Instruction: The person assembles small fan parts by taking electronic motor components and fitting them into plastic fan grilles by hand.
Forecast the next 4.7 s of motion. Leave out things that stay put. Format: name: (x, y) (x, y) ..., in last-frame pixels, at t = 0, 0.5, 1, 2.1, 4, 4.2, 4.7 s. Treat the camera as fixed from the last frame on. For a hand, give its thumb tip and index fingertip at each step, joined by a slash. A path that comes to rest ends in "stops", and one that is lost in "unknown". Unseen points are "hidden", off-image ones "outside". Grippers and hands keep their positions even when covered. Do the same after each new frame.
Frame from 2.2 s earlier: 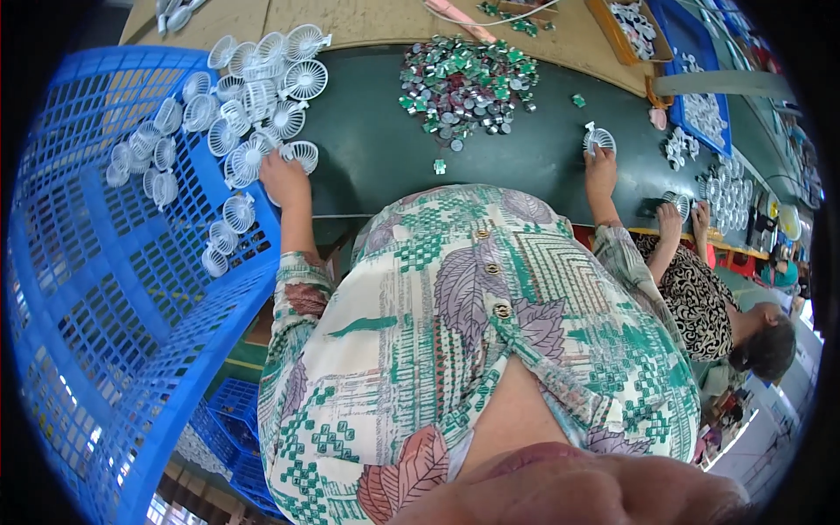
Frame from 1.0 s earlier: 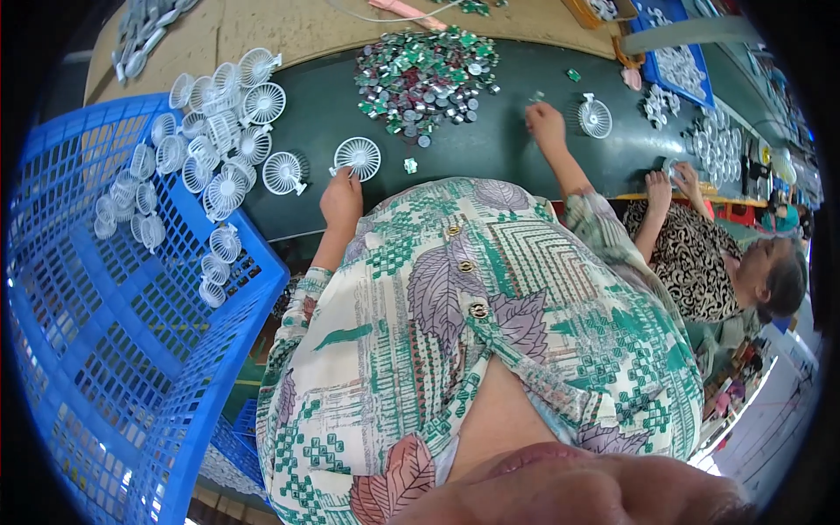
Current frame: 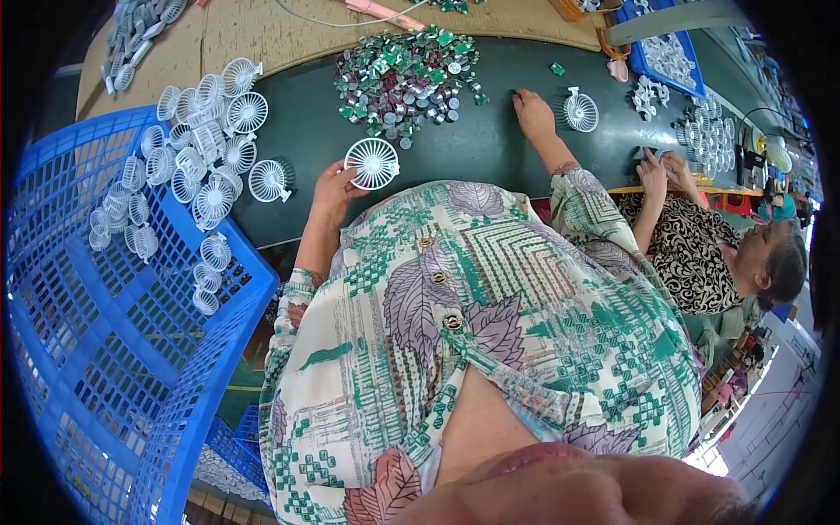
white plastic fan grille: (371, 164) (392, 164) (409, 156) (405, 150) (440, 137) (529, 115) (567, 113)
small motor with wired circuit board: (517, 97) (520, 113) (420, 148) (413, 150) (441, 140) (528, 116) (566, 114)
left hand: (355, 168)/(357, 160) (373, 167)/(379, 160) (397, 153)/(409, 149) (393, 149)/(404, 146) (414, 158)/(420, 156) (315, 168)/(313, 165) (294, 175)/(280, 172)
right hand: (514, 99)/(520, 91) (515, 111)/(528, 114) (429, 150)/(431, 134) (438, 176)/(415, 153) (457, 130)/(460, 126) (538, 116)/(537, 120) (473, 62)/(483, 55)

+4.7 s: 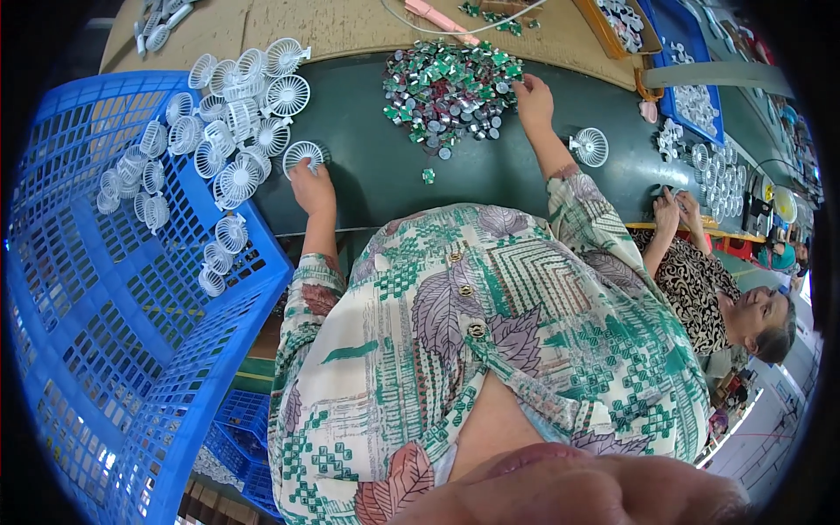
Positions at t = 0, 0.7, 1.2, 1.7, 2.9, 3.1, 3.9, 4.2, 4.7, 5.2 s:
white plastic fan grille: (303, 160) (335, 158) (347, 158) (355, 180) (432, 194) (438, 190) (430, 171) (428, 174) (425, 171) (419, 164)
small motor with wired circuit board: hidden hidden hidden hidden (515, 135) (519, 142) (507, 135) (433, 171) (426, 171) (420, 166)
left hand: (320, 166)/(307, 160) (353, 174)/(347, 166) (333, 168)/(315, 158) (343, 185)/(345, 180) (406, 194)/(413, 175) (412, 199)/(422, 170) (398, 172)/(407, 160) (404, 170)/(412, 162) (402, 169)/(413, 157) (394, 159)/(410, 157)
right hand: (513, 82)/(523, 77) (428, 77)/(449, 47) (485, 104)/(485, 99) (473, 83)/(468, 83) (513, 142)/(515, 135) (513, 145)/(525, 136) (504, 142)/(513, 136) (443, 173)/(437, 156) (438, 174)/(432, 161) (447, 191)/(425, 165)

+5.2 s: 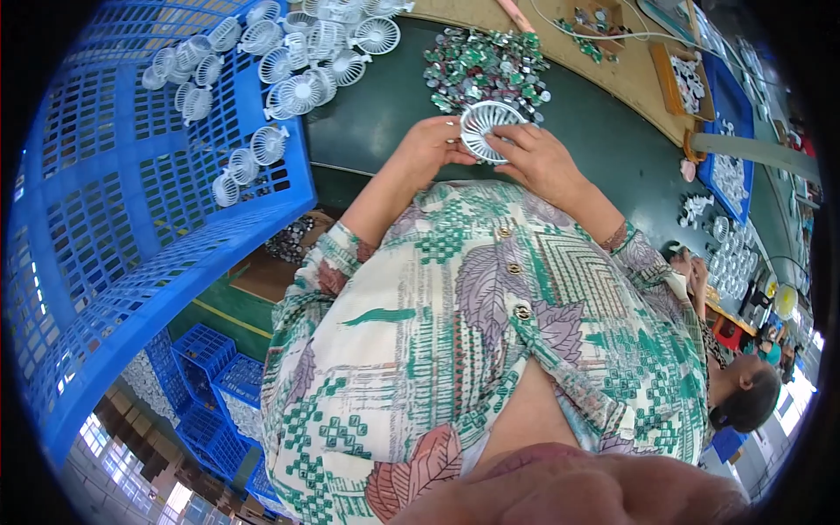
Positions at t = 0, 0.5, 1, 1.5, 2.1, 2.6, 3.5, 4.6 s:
white plastic fan grille: (493, 131) (609, 145) (631, 175) stops
white plastic fan grille: (299, 93) (299, 93) (363, 80) (416, 131) (416, 133) (418, 134) (462, 146) (512, 143)
small motor with wired circuit board: (492, 134) (609, 147) (631, 176) stops
small motor with wired circuit board: hidden hidden hidden (504, 138) (486, 132) (530, 157) (525, 110) (510, 142)
left hand: (462, 124)/(477, 129) (281, 99)/(262, 97) (362, 82)/(343, 66) (432, 154)/(439, 129) (400, 132)/(393, 109) (397, 130)/(398, 105) (439, 148)/(446, 141) (469, 138)/(480, 140)
right hand: (503, 171)/(492, 139) (598, 157)/(607, 149) (561, 149)/(563, 142) (505, 149)/(506, 136) (487, 139)/(490, 129) (540, 172)/(541, 163) (528, 115)/(522, 114) (497, 166)/(499, 143)

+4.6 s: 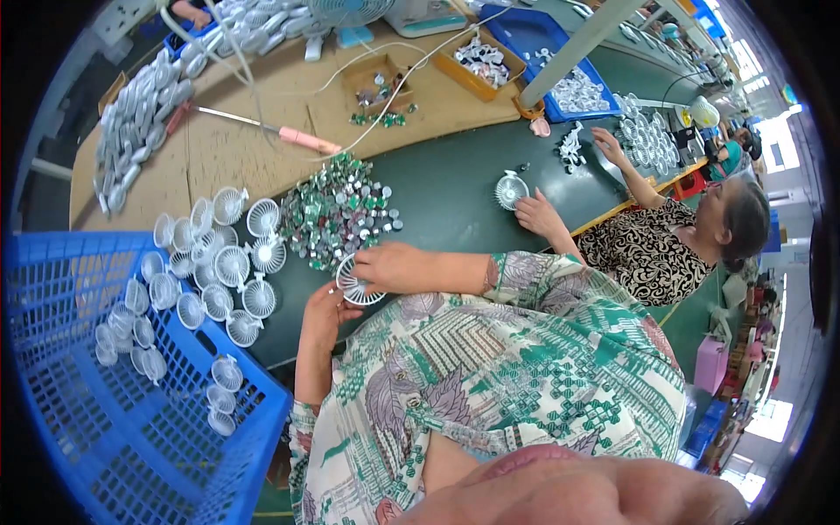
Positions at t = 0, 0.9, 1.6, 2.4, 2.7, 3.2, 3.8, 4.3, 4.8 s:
white plastic fan grille: (360, 278) (462, 197) (471, 199) stops
white plastic fan grille: (259, 298) (259, 298) (280, 300) (305, 310) (306, 311) (310, 306) (368, 295) (361, 283) (360, 280)
small motor with wired circuit board: (360, 277) (464, 197) (471, 200) stops
small motor with wired circuit board: hidden hidden (378, 236) (421, 251) (420, 246) (422, 243) (364, 291) (361, 284) (362, 281)
left hand: (340, 288)/(351, 281) (273, 323)/(264, 323) (273, 311)/(270, 312) (311, 314)/(292, 309) (329, 320)/(323, 314) (317, 317)/(304, 319) (351, 292)/(354, 285) (342, 285)/(347, 274) (338, 283)/(345, 269)
right hand: (371, 295)/(361, 277) (466, 213)/(465, 193) (382, 237)/(380, 232) (422, 257)/(419, 246) (417, 244)/(418, 238) (422, 248)/(425, 235) (374, 289)/(368, 275) stops

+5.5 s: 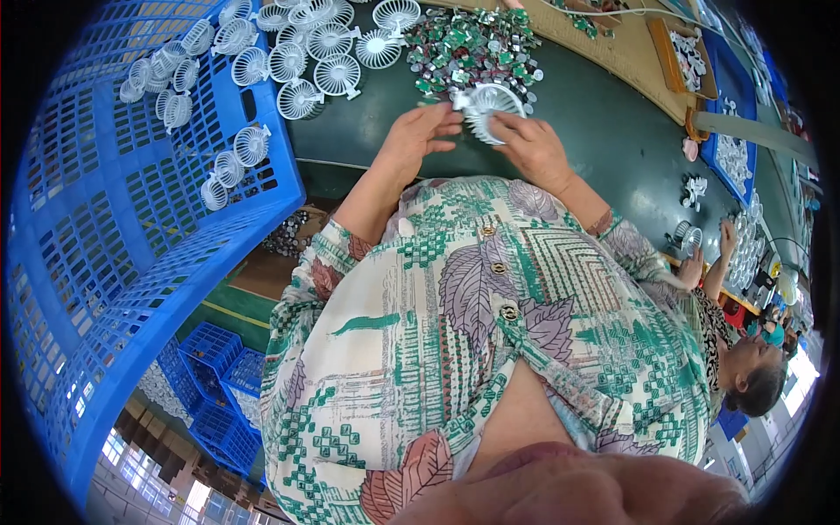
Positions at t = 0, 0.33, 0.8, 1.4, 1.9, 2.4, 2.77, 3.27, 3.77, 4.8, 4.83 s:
white plastic fan grille: (495, 113) (592, 118) (606, 130) stops
white plastic fan grille: (337, 74) (337, 74) (347, 80) (414, 151) (469, 148) (470, 132) (469, 140) (476, 142) (495, 139) (505, 117) (512, 117)
small motor with wired circuit board: (493, 117) (592, 119) (606, 131) (606, 131) (606, 131) (606, 131) (606, 131) (606, 131) hidden hidden hidden
small motor with wired circuit board: hidden hidden (493, 92) (532, 104) (561, 133) (552, 132) (551, 141) (557, 145) (498, 138) (503, 120) (511, 119)
left hand: (438, 110)/(449, 107) (328, 109)/(317, 108) (339, 96)/(336, 97) (398, 145)/(404, 145) (427, 164)/(441, 140) (429, 144)/(440, 130) (430, 150)/(441, 133) (439, 150)/(450, 136) (467, 139)/(476, 127) (468, 114)/(480, 113) (468, 114)/(480, 113)
right hand: (508, 149)/(497, 123) (580, 132)/(586, 119) (491, 96)/(499, 89) (544, 95)/(541, 99) (553, 137)/(555, 137) (555, 150)/(553, 136) (546, 137)/(547, 137) (549, 148)/(561, 144) (498, 158)/(494, 139) (514, 160)/(504, 132) (518, 158)/(509, 130)

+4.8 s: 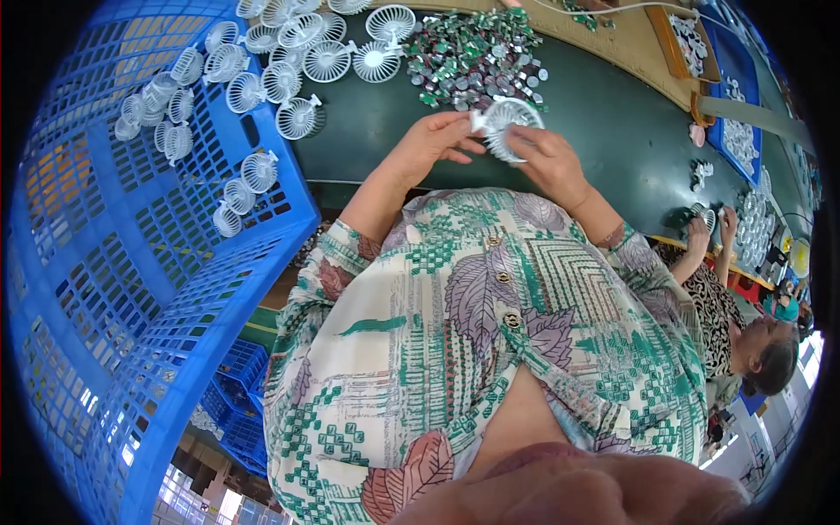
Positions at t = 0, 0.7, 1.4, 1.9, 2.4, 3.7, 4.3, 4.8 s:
white plastic fan grille: (512, 130) (647, 133) (647, 133) (647, 133) (647, 133) (647, 133) (647, 133) hidden
white plastic fan grille: (377, 62) (381, 67) (408, 104) (383, 120) (375, 135) (481, 138) (502, 125) (500, 117)
small motor with wired circuit board: (511, 133) (645, 134) (645, 134) (645, 134) (645, 134) hidden hidden hidden
small motor with wired circuit board: hidden hidden (521, 94) (552, 114) (568, 119) (580, 126) (500, 125) (497, 119)
left hand: (467, 125)/(480, 122) (388, 77)/(359, 52) (411, 116)/(386, 85) (363, 114)/(369, 96) (360, 129)/(355, 123) (454, 140)/(468, 126) (486, 134)/(489, 118) (486, 128)/(487, 112)
right hand: (521, 163)/(510, 137) (574, 113)/(576, 102) (522, 90)/(525, 90) (581, 106)/(579, 103) (595, 121)/(597, 119) (576, 124)/(581, 126) (506, 137)/(499, 120) (508, 128)/(501, 116)

